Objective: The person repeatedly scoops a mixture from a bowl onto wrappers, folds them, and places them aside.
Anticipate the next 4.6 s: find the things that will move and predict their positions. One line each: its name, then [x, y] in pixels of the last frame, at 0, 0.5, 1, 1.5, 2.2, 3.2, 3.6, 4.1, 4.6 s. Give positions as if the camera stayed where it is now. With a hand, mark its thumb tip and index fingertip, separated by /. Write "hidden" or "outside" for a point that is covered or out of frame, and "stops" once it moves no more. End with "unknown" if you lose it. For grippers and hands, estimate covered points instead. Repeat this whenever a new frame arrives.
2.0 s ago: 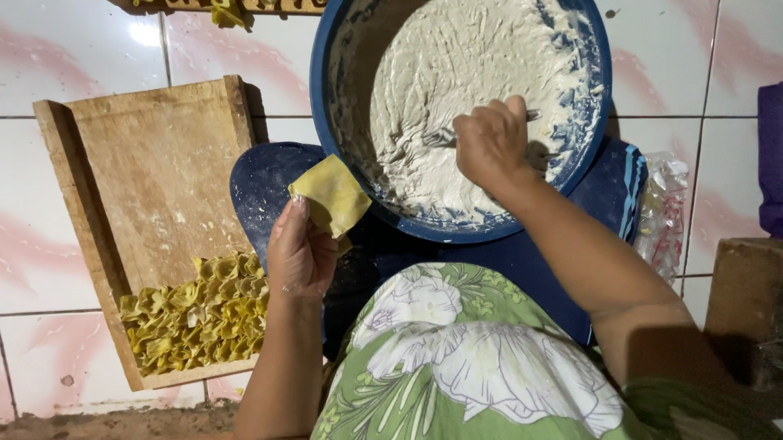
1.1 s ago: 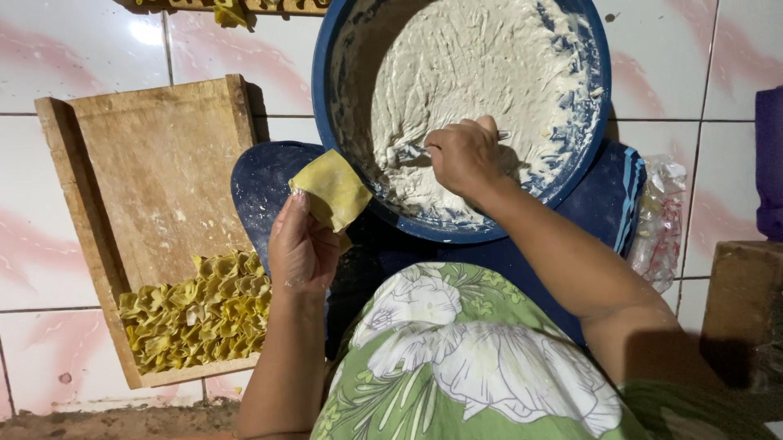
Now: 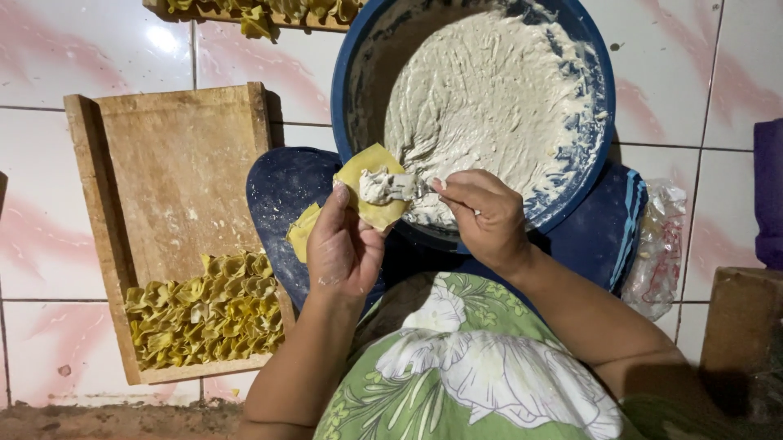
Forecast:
metal fork: [426, 187] [432, 194] [465, 206] [446, 224] [489, 214] [463, 235] [448, 235] [481, 191] [463, 194]
yellow dumpling wrapper: [373, 186] [376, 192] [377, 185] [414, 215] [421, 208] [411, 222] [406, 224] [411, 219] [413, 207]
left hand: [340, 187]/[361, 178] [343, 191]/[362, 179] [337, 188]/[360, 178] [391, 197]/[413, 226] [400, 211]/[416, 188] [411, 222]/[413, 206] [405, 218]/[412, 206] [394, 219]/[402, 206] [407, 214]/[405, 193]
right hand: [437, 191]/[435, 187] [445, 198]/[443, 196] [447, 212]/[448, 188] [434, 208]/[422, 203] [432, 209]/[438, 196] [417, 222]/[419, 219] [411, 220]/[411, 217] [438, 207]/[436, 208] [421, 227]/[426, 207]

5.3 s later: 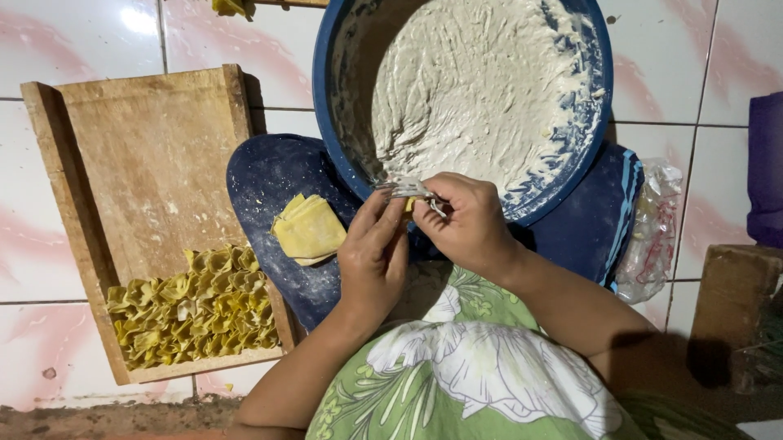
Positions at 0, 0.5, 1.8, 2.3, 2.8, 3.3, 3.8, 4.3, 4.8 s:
metal fork: [422, 193] [454, 158] [419, 165] [429, 158] [431, 147] [430, 151] [399, 164] [373, 170] [390, 154]
yellow dumpling wrapper: [407, 203] [364, 200] [182, 254] hidden hidden hidden hidden hidden hidden
yellow dumpling wrapper: hidden hidden hidden hidden [310, 211] [313, 209] [322, 216] [334, 202] [277, 194]
left hand: [401, 219]/[401, 188] [367, 209]/[354, 192] [184, 256]/[178, 260] [196, 239]/[181, 225] [335, 232]/[332, 226] [325, 225]/[326, 225] [309, 201]/[312, 203] [311, 197]/[321, 197] [258, 199]/[258, 197]
right hand: [419, 196]/[419, 200] [434, 184]/[437, 192] [421, 177]/[414, 171] [429, 166]/[427, 155] [443, 159]/[436, 149] [439, 158]/[434, 151] [392, 186]/[400, 184] [356, 188]/[366, 194] [380, 177]/[385, 172]

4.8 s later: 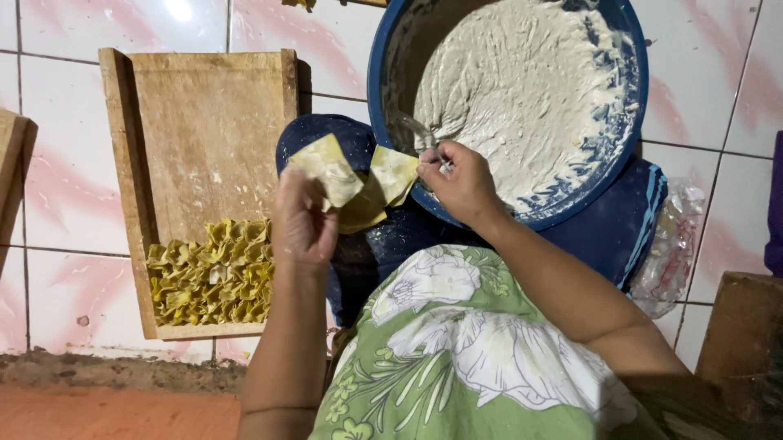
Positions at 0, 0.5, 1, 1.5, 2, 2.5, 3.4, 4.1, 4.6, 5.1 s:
metal fork: [431, 147] [455, 142] [504, 128] [481, 138] [482, 139] [502, 147] [468, 156] [453, 173] [432, 171] [429, 173]
yellow dumpling wrapper: [325, 170] [404, 165] [372, 160] [372, 162] [377, 161] [375, 162] [376, 163] [383, 159] [390, 164] [384, 167]
flour-dusted yellow wrapper: [394, 174] [421, 193] [391, 198] [391, 200] [394, 201] stops
left hand: [307, 173]/[307, 171] [410, 180]/[403, 155] [365, 170]/[366, 151] [363, 173]/[363, 155] [367, 172]/[368, 153] [365, 172]/[367, 152] [368, 171]/[369, 151] [359, 159]/[376, 152] [355, 167]/[375, 158] [352, 164]/[373, 152]
right hand: [419, 169]/[424, 164] [423, 179]/[437, 153] [516, 137]/[508, 134] [500, 148]/[483, 144] [490, 143]/[483, 144] [521, 156]/[506, 157] [481, 166]/[471, 165] [467, 184]/[456, 172] [450, 177]/[439, 163] [452, 182]/[441, 170]

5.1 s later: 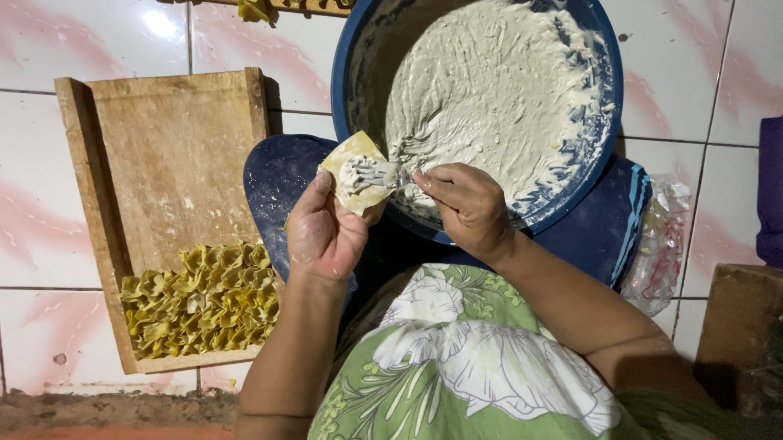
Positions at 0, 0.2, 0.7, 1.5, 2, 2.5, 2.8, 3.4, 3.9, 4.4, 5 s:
metal fork: [404, 177] [403, 178] [422, 159] [429, 202] [464, 184] [448, 207] [441, 220] [429, 208] [415, 211] [439, 173] [425, 181]
yellow dumpling wrapper: [360, 174] [357, 174] [315, 168] [399, 214] [410, 199] [405, 209] [404, 214] [398, 212] [408, 219] [395, 207] [400, 197]
flour-dusted yellow wrapper: [373, 210] [371, 211] [362, 198] [360, 186] stops
left hand: [327, 172]/[348, 159] [321, 173]/[345, 158] [294, 176]/[312, 166] [384, 192]/[413, 213] [383, 205]/[401, 183] [400, 209]/[408, 187] [412, 214]/[413, 197] [398, 212]/[401, 196] [397, 221]/[402, 200] [376, 214]/[384, 194] [389, 209]/[388, 183]
right hand: [428, 185]/[415, 174] [425, 186]/[414, 176] [439, 172]/[430, 161] [415, 206]/[419, 185] [424, 189]/[434, 187] [430, 188]/[418, 195] [414, 222]/[416, 210] [408, 214]/[404, 197] [406, 212]/[404, 205] [423, 198]/[423, 200] [397, 223]/[413, 196]

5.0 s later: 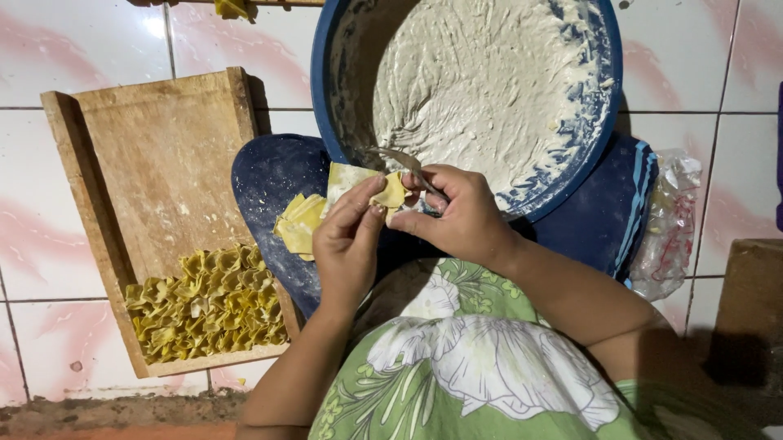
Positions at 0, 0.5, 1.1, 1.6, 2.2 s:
metal fork: [416, 174] [399, 188] [405, 173] [418, 151] [426, 145]
yellow dumpling wrapper: [390, 192] [397, 189] [383, 198] [297, 195] [176, 246]
left hand: [380, 205]/[376, 178] [391, 213]/[392, 181] [380, 208]/[370, 172] [301, 199]/[292, 197] [179, 240]/[166, 245]
right hand: [389, 219]/[404, 190] [403, 195]/[404, 190] [406, 195]/[403, 185] [411, 161]/[403, 151] [425, 149]/[417, 145]

